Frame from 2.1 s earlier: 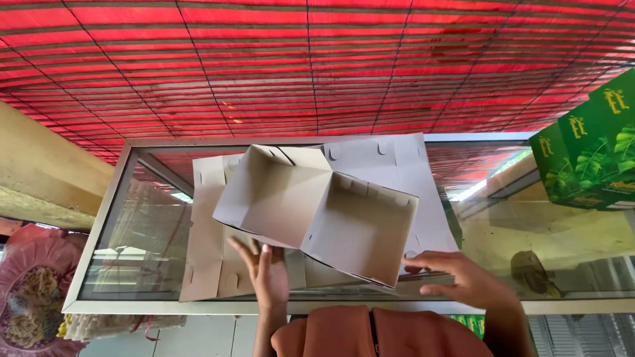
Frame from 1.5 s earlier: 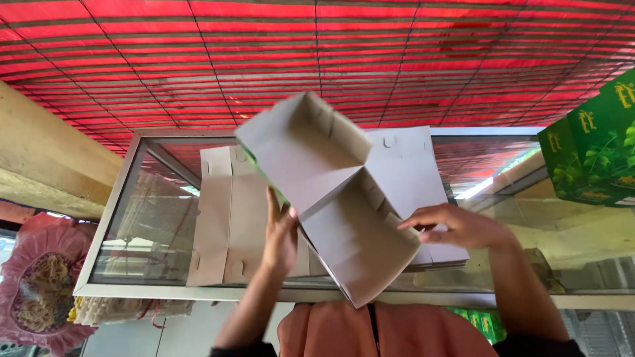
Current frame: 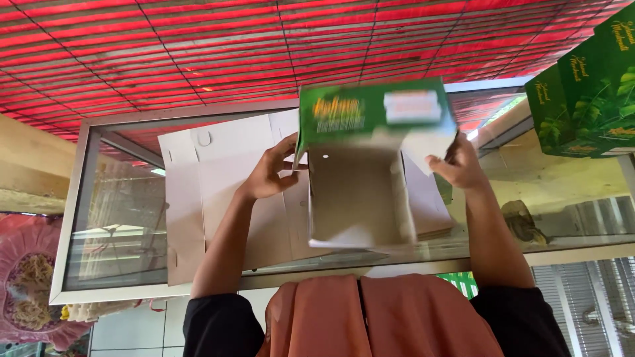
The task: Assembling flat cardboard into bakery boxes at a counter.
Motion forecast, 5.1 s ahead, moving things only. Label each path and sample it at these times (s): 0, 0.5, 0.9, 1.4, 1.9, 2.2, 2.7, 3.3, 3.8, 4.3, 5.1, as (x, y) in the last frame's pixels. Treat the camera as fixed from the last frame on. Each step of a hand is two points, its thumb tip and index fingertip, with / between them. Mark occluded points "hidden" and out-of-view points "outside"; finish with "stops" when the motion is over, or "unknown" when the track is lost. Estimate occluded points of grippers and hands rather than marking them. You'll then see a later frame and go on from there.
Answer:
green Kaluna Bakery cardboard box: (369, 164) (358, 180) (350, 178) (353, 177) (358, 175) (366, 170) (380, 157) (362, 152) (365, 157) (357, 158) (363, 164)
left hand: (296, 177)/(306, 135) (285, 152)/(285, 116) (319, 189)/(337, 164) (282, 152)/(286, 135) (294, 148)/(309, 138) (310, 162)/(303, 135) (337, 198)/(328, 139) (301, 160)/(295, 138) (297, 162)/(287, 140) (300, 167)/(293, 127) (327, 210)/(339, 165)
right hand: (435, 155)/(432, 138) (418, 170)/(395, 141) (387, 212)/(361, 179) (411, 173)/(374, 158) (430, 146)/(383, 147) (428, 147)/(387, 142) (449, 125)/(410, 123) (396, 194)/(436, 119) (394, 187)/(434, 119) (398, 196)/(414, 139) (413, 195)/(399, 156)

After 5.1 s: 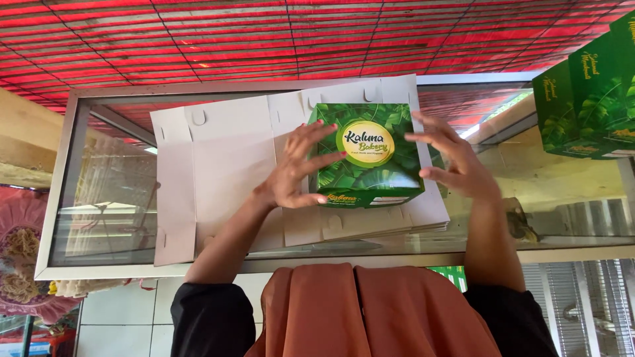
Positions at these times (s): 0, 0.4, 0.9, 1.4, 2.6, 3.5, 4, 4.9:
green Kaluna Bakery cardboard box: (366, 154) (364, 155) (362, 151) (352, 150) (478, 201) outside outside outside
left hand: (327, 198)/(341, 154) (329, 190)/(344, 170) (329, 166)/(312, 117) (321, 166)/(306, 123) (479, 263)/(462, 195) outside outside outside
right hand: (415, 188)/(403, 148) (372, 195)/(362, 156) (370, 179)/(373, 136) (372, 169)/(389, 121) (530, 263)/(552, 224) outside outside outside

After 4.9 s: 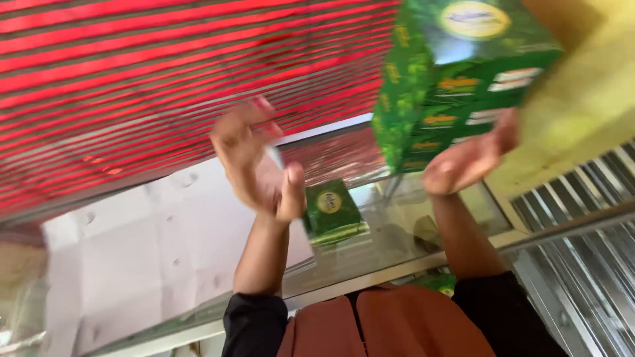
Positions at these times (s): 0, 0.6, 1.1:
left hand: (299, 161)/(273, 124) (250, 234)/(240, 202) (244, 223)/(232, 193)
right hand: (445, 160)/(488, 130) (299, 198)/(307, 168) (297, 208)/(313, 168)

